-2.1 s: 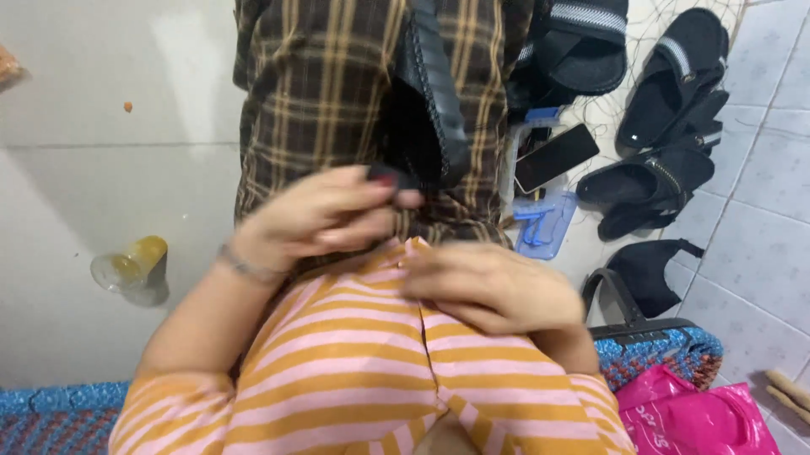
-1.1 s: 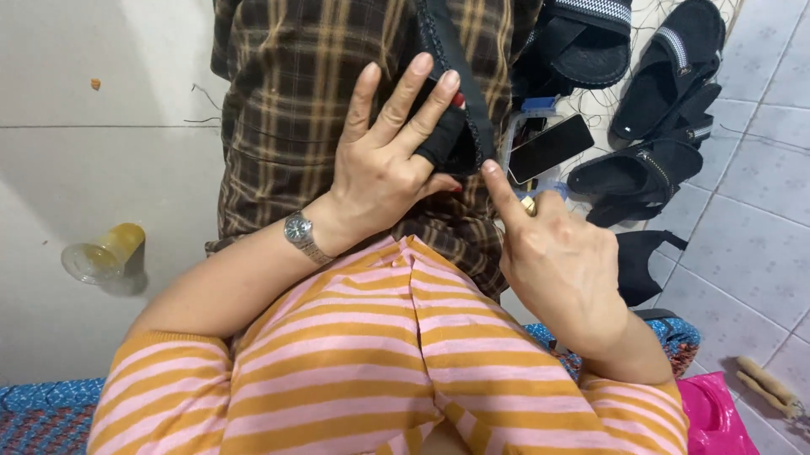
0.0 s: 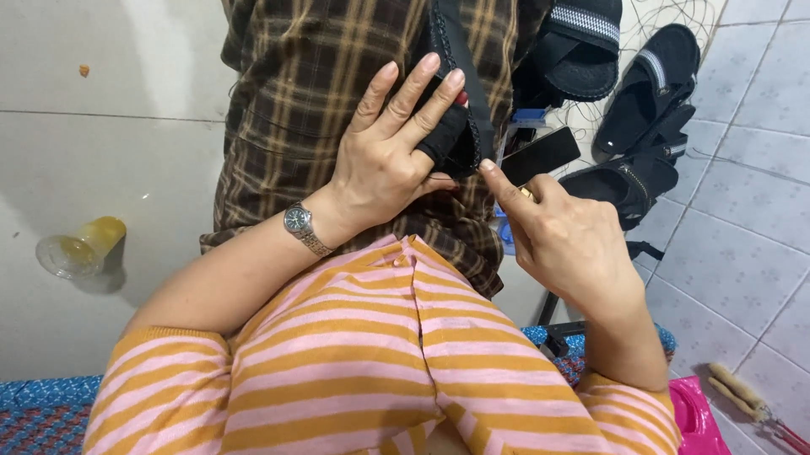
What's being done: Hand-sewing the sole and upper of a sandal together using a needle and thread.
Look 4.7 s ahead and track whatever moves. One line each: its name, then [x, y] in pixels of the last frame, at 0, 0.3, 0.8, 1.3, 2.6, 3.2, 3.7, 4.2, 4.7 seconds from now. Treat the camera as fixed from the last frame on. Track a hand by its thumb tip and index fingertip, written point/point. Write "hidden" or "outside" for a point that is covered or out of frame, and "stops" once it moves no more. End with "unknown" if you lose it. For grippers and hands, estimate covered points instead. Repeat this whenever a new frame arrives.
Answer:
wooden-handled sewing awl: [524, 193] [533, 186] [533, 202] [535, 212] [535, 208] [526, 221] [536, 192] [539, 192] [535, 184]
thin black sewing thread: hidden [462, 173] [465, 180] [468, 186] [473, 188] [458, 188] [450, 181] [457, 181] hidden
left hand: [455, 174]/[434, 149] [457, 169]/[435, 153] [463, 169]/[450, 143] [460, 175]/[457, 131] [471, 172]/[453, 152] [463, 180]/[449, 154] [456, 174]/[432, 157] [463, 172]/[452, 143] [454, 135]/[458, 132]
right hand: [516, 207]/[491, 163] [531, 204]/[496, 158] [529, 215]/[504, 171] [547, 220]/[511, 173] [538, 220]/[526, 190] [546, 232]/[521, 210] [529, 198]/[502, 164] [529, 197]/[502, 162] [524, 192]/[503, 150]

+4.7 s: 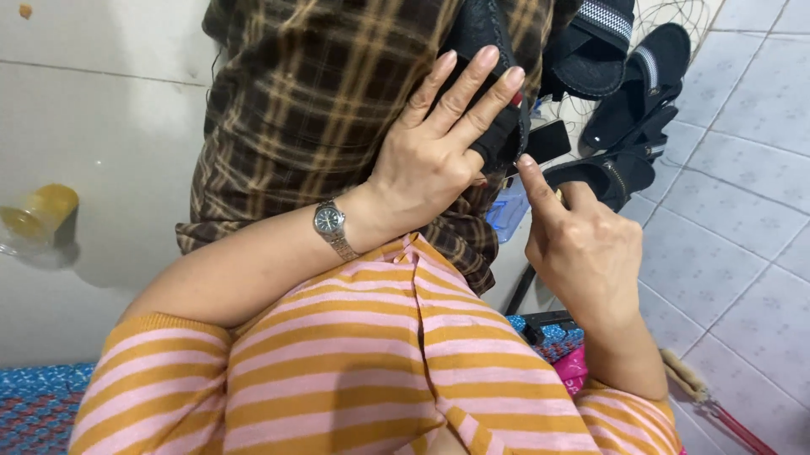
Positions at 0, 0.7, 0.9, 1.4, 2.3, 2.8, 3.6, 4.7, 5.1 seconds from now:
black sandal with stitched sole: [494, 70] [487, 66] [494, 69] [482, 102] [483, 89] [481, 93] [466, 87] [466, 87] [468, 71]
wooden-handled sewing awl: [557, 197] [549, 192] [540, 184] [501, 211] [533, 239] [538, 249] [723, 277] [527, 203] [548, 142]
thin black sewing thread: hidden hidden hidden [448, 182] [456, 210] [461, 220] [334, 207] [447, 181] [392, 161]
left hand: [479, 139]/[482, 135] [477, 137]/[474, 137] [482, 150]/[465, 144] [445, 232]/[446, 218] [466, 199]/[474, 164] [467, 200]/[474, 164] [321, 109]/[296, 118] [454, 168]/[438, 170] [424, 138]/[411, 102]
right hand: [543, 204]/[527, 159] [535, 194]/[520, 157] [527, 188]/[516, 158] [500, 218]/[505, 201] [489, 235]/[492, 230] [493, 247]/[497, 246] [678, 227]/[699, 233] [487, 186]/[491, 180] [502, 166]/[508, 123]

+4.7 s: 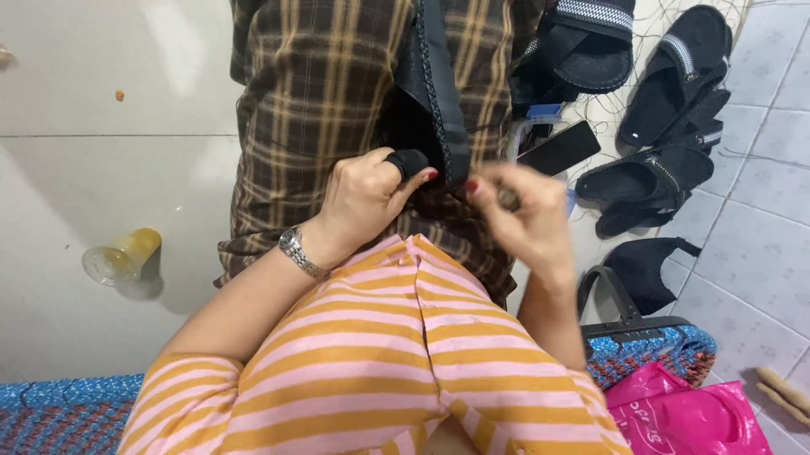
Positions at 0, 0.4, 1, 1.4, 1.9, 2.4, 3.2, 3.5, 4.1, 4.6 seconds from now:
black sandal with stitched sole: [428, 95] [424, 82] [452, 86] [424, 75] [424, 97] [435, 92] [444, 78] [436, 76] [434, 78] [434, 98]
wooden-handled sewing awl: [506, 197] [525, 136] [518, 146] [510, 178] [499, 224] [506, 210] [512, 191] [502, 181] [493, 183] [487, 210]
thin black sewing thread: [449, 188] [390, 175] [279, 149] [249, 137] [213, 123] [228, 101] stops
left hand: [429, 172]/[416, 176] [382, 147]/[363, 117] [400, 184]/[411, 157] [428, 193]/[426, 138] [165, 116]/[175, 114] [434, 206]/[439, 128] [450, 161]/[442, 154] [443, 148]/[443, 143] [442, 156]/[441, 144] [417, 223]/[405, 209]
right hand: [464, 186]/[468, 179] [483, 166]/[484, 124] [491, 172]/[486, 122] [453, 178]/[460, 126] [497, 250]/[473, 211] [496, 224]/[465, 186] [502, 204]/[479, 159] [497, 199]/[466, 163] [492, 193]/[463, 164] [470, 221]/[459, 191]

